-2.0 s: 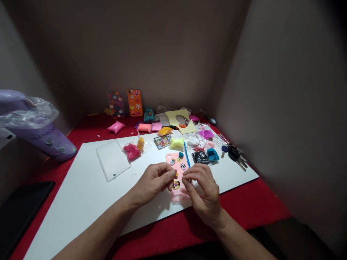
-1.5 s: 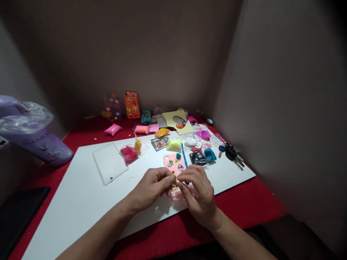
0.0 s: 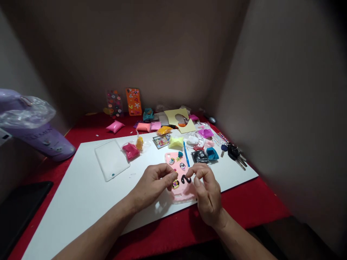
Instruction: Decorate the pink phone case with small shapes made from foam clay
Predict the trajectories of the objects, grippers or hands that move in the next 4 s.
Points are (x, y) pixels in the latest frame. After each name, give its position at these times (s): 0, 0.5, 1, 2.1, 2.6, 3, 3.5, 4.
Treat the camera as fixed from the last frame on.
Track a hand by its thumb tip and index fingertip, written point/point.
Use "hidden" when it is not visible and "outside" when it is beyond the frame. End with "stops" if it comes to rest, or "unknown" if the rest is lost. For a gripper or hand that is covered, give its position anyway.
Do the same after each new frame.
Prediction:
left hand: (179, 173)/(174, 183) (178, 172)/(172, 182) (180, 180)/(180, 182) (179, 181)/(177, 184) (180, 181)/(177, 184) (180, 180)/(177, 184) (181, 180)/(177, 183) (180, 177)/(176, 180)
right hand: (199, 178)/(194, 183) (187, 182)/(185, 183) (186, 181)/(182, 181) (185, 182)/(181, 182) (184, 184)/(179, 181) (185, 184)/(179, 181) (186, 183)/(183, 182) (190, 184)/(186, 188)

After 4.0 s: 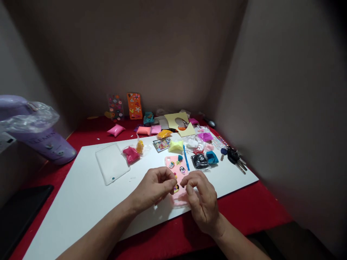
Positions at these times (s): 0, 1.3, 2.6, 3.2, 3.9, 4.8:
small yellow foam clay piece: (177, 181) (170, 173) stops
left hand: (179, 181)/(175, 184) (172, 172)/(169, 175) (171, 172)/(170, 173) (173, 170)/(170, 174) (172, 172)/(170, 172) (173, 172)/(172, 172)

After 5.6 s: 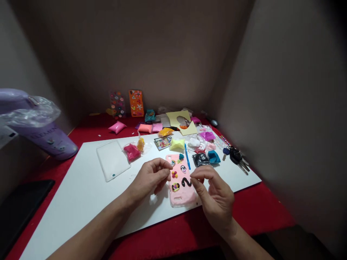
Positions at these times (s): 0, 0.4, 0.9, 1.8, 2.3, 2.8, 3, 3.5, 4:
left hand: (173, 170)/(171, 169) (172, 170)/(170, 170) (170, 172)/(171, 170) (171, 172)/(171, 171) (171, 166)/(171, 167) (167, 167)/(168, 167) (169, 165)/(169, 165) (170, 160)/(166, 171) (170, 158)/(165, 170)
right hand: (194, 181)/(192, 182) (185, 193)/(178, 192) (182, 187)/(176, 186) (181, 186)/(174, 183) (194, 185)/(187, 183) (195, 185)/(188, 183) (195, 184)/(189, 181) (195, 186)/(189, 183) (219, 161)/(212, 160)

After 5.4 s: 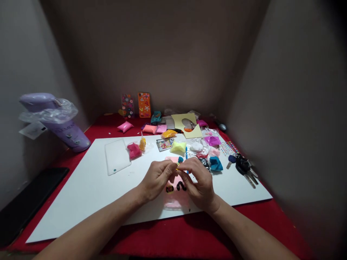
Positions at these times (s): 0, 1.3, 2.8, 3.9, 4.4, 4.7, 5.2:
left hand: (177, 163)/(174, 180) (176, 167)/(175, 173) (176, 167)/(175, 172) (167, 171)/(163, 177) (171, 181)/(169, 185) (171, 184)/(171, 188) (171, 185)/(174, 188)

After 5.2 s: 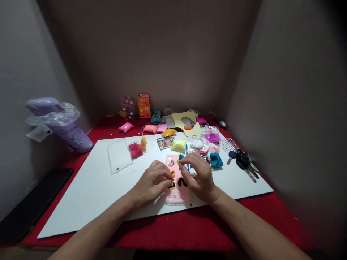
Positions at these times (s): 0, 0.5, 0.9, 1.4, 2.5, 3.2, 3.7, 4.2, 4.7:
left hand: (172, 181)/(175, 183) (170, 175)/(172, 179) (166, 177)/(168, 182) (167, 177)/(167, 183) (166, 177)/(166, 181) (166, 174)/(165, 180) (164, 177)/(166, 181) stops

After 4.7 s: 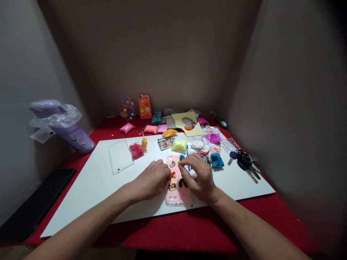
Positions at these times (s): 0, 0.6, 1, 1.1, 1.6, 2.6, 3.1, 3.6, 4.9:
left hand: (166, 178)/(166, 184) (163, 178)/(164, 181) (163, 171)/(163, 172) (164, 170)/(163, 171) (167, 171)/(166, 173) (169, 177)/(168, 183) (171, 178)/(170, 186) (169, 179)/(170, 184) (166, 180)/(170, 187)

